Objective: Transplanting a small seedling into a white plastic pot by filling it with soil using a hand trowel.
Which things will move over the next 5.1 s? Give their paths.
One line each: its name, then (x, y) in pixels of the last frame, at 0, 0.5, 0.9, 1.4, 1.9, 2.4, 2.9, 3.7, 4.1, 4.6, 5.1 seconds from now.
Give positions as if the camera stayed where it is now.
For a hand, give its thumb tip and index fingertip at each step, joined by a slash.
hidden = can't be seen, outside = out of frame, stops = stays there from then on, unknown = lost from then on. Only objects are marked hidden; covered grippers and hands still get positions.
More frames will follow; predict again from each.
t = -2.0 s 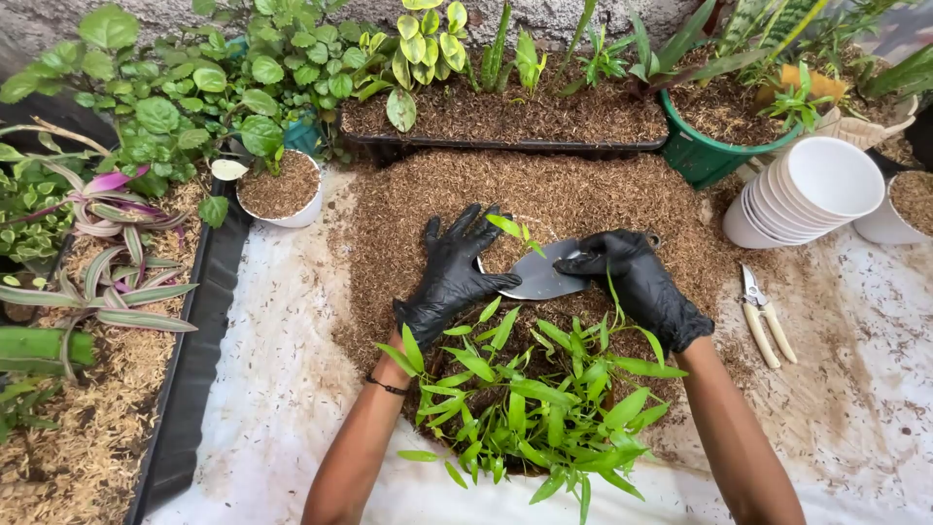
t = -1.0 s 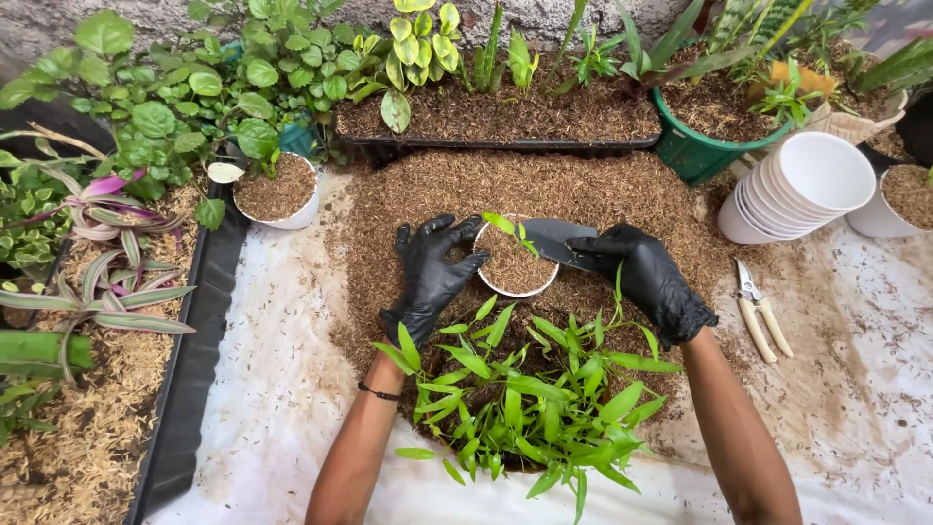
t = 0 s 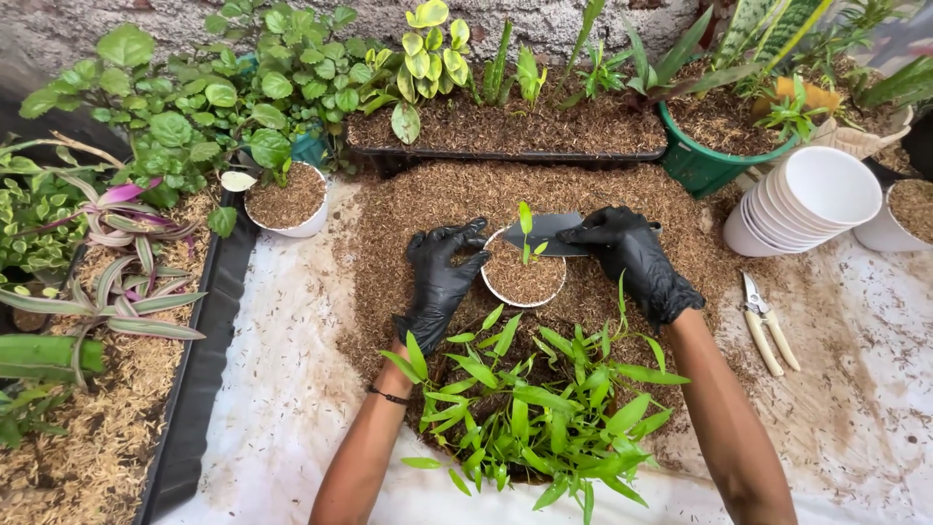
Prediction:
black hand trowel: (577, 233) (556, 228) (556, 231) (587, 251) (541, 221) (590, 234) (572, 269) (597, 271) (576, 262) (593, 262) (582, 244)
left hand: (494, 256)/(486, 221) (499, 240)/(491, 219) (502, 242)/(494, 211) (487, 248)/(485, 210) (500, 253)/(490, 212) (494, 244)/(498, 222) (511, 271)/(523, 255) (508, 271)/(517, 255) (516, 270)/(515, 225) (503, 267)/(486, 223) (480, 245)/(476, 211)
right hand: (583, 245)/(563, 240) (548, 240)/(536, 234) (552, 242)/(541, 234) (594, 268)/(581, 252) (537, 230)/(528, 221) (576, 237)/(575, 236) (577, 264)/(571, 257) (604, 289)/(580, 269) (570, 289)/(569, 268) (593, 285)/(587, 263) (585, 259)/(575, 250)

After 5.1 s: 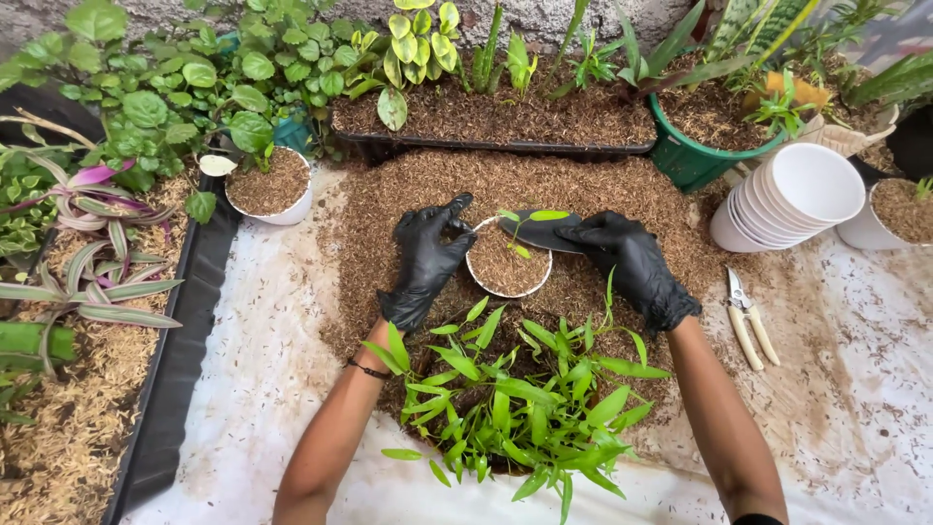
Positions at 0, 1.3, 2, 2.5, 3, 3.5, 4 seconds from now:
black hand trowel: (573, 232) (586, 253) (646, 231) (629, 232) (592, 219) (603, 259) (628, 223)
left hand: (471, 232)/(467, 196) (503, 276)/(503, 229) (506, 272)/(507, 228) (505, 272)/(506, 227) (507, 274)/(497, 209) (503, 275)/(498, 216) (498, 268)/(488, 205)
right hand: (575, 247)/(566, 238) (584, 263)/(580, 250) (603, 242)/(609, 236) (603, 232)/(597, 229) (579, 227)/(564, 220) (602, 275)/(586, 272) (625, 237)/(618, 232)

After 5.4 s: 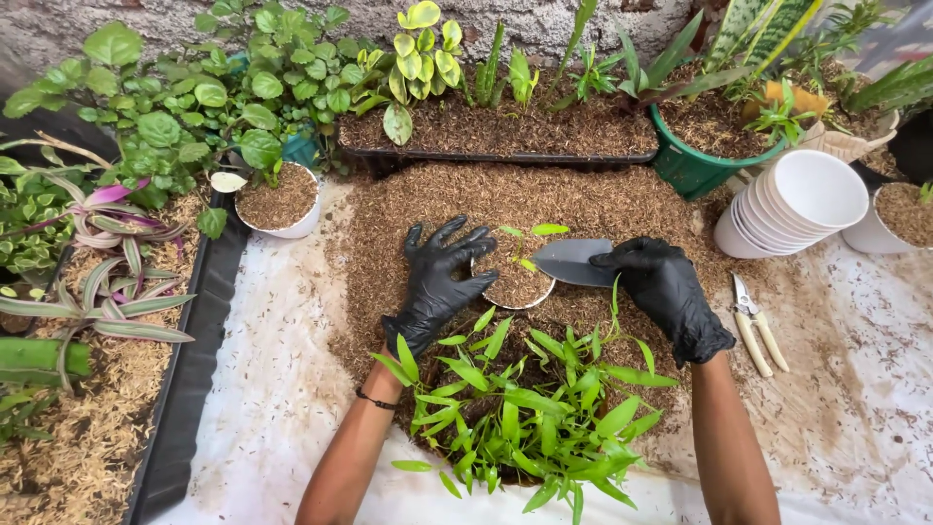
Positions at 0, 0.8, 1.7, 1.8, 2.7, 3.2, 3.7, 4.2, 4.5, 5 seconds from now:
black hand trowel: (602, 261) (576, 238) (566, 240) (560, 242) (560, 257) (556, 246) (523, 222) (557, 234) (580, 235) (580, 228)
left hand: (500, 273)/(497, 246) (483, 254)/(492, 239) (482, 263)/(488, 245) (481, 262)/(487, 251) (484, 274)/(496, 247) (483, 273)/(494, 245) (482, 252)/(472, 234) (481, 268)/(474, 237) (469, 265)/(469, 226) (482, 265)/(478, 220)
right hand: (616, 269)/(599, 261) (583, 244)/(568, 236) (568, 251)/(549, 247) (569, 254)/(548, 246) (550, 257)/(567, 273) (544, 255)/(552, 247) (533, 228)/(518, 227) (566, 249)/(552, 233) (588, 255)/(577, 238) (572, 244)/(566, 236)

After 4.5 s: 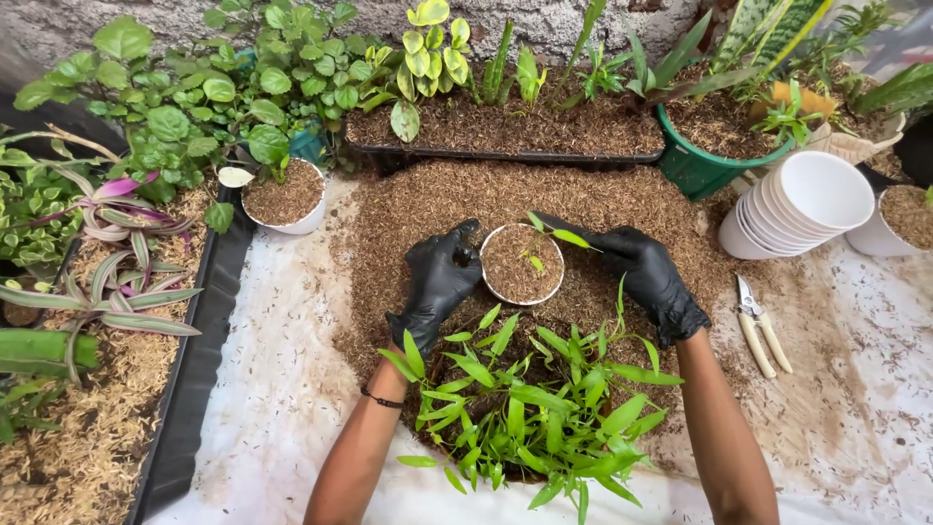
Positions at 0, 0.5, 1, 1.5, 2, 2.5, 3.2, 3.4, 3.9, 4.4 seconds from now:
black hand trowel: (592, 238) (593, 230) (562, 227) (547, 220) (564, 228) (601, 252) (560, 221) (558, 226) (571, 242) (567, 245)
left hand: (481, 264)/(481, 226) (493, 264)/(491, 220) (482, 245)/(486, 219) (499, 247)/(488, 239) (488, 252)/(487, 243) (489, 264)/(488, 230) (471, 249)/(478, 230) (477, 245)/(482, 228) (505, 259)/(511, 251) (509, 277)/(514, 263)
right hand: (600, 257)/(590, 240) (585, 246)/(579, 238) (569, 239)/(555, 233) (554, 222)/(537, 226) (566, 243)/(554, 233) (605, 265)/(596, 252) (565, 223)/(548, 230) (562, 232)/(552, 229) (570, 244)/(573, 252) (556, 273)/(561, 252)

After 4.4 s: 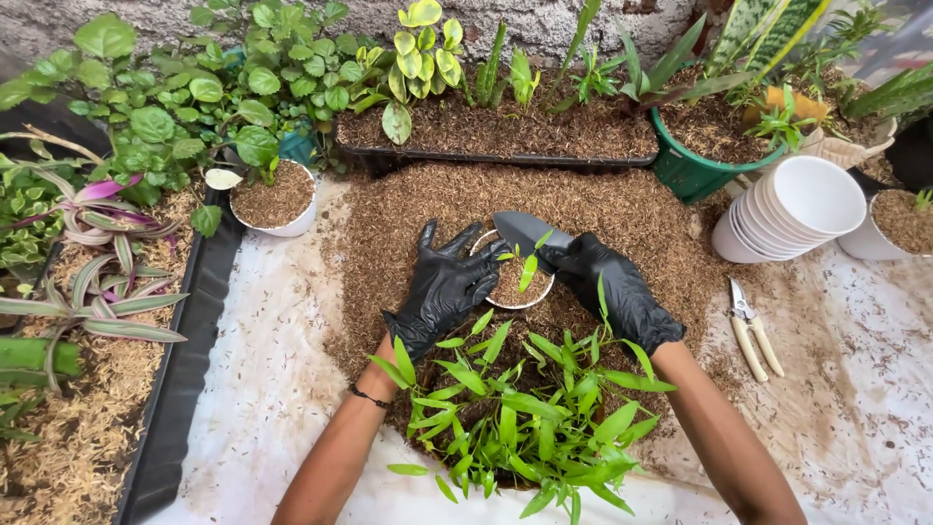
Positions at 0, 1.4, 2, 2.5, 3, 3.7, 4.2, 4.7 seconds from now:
black hand trowel: (557, 246) (584, 270) (561, 255) (584, 258) (580, 259) (564, 239) (576, 248) (539, 226)
left hand: (499, 279)/(505, 265) (510, 290)/(514, 275) (517, 250)/(495, 236) (503, 278)/(491, 252) (485, 241)/(486, 216) (501, 255)/(489, 230) (485, 248)/(482, 210) (493, 244)/(486, 212)
right hand: (546, 274)/(551, 253) (586, 294)/(585, 275) (559, 286)/(563, 262) (593, 285)/(578, 261) (589, 287)/(584, 267) (567, 260)/(555, 244) (578, 267)/(572, 251) (535, 234)/(530, 229)

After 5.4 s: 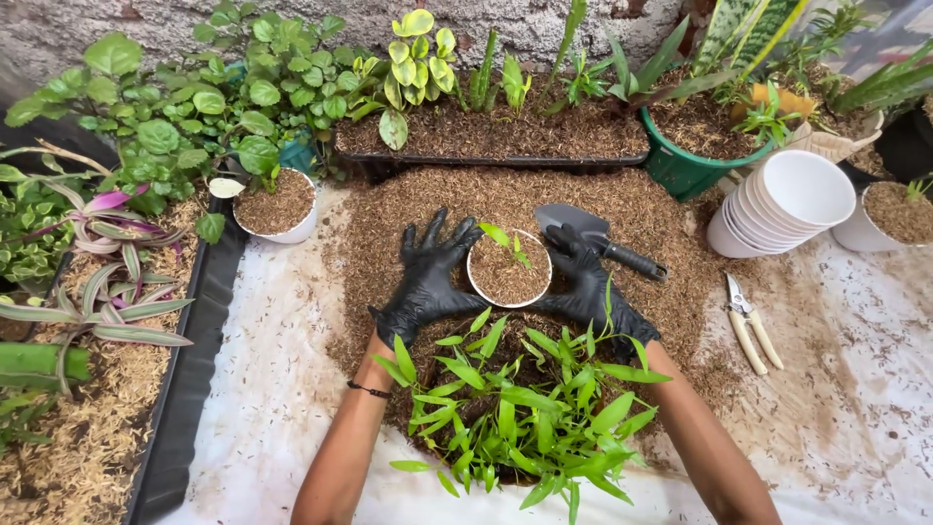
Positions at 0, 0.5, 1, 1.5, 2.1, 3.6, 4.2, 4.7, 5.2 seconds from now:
white plastic pot with seedling: (509, 268) (512, 269) (510, 266) (495, 270) (369, 247) (239, 291) (243, 290) stops
left hand: (498, 313)/(482, 226) (501, 311)/(488, 233) (507, 309)/(487, 224) (515, 316)/(467, 216) (410, 276)/(320, 236) (316, 285)/(208, 293) (309, 282)/(206, 304) stops
right hand: (521, 311)/(535, 240) (520, 315)/(533, 248) (520, 318)/(534, 246) (507, 313)/(520, 234) (528, 262)/(539, 219) (524, 261)/(531, 220) stops

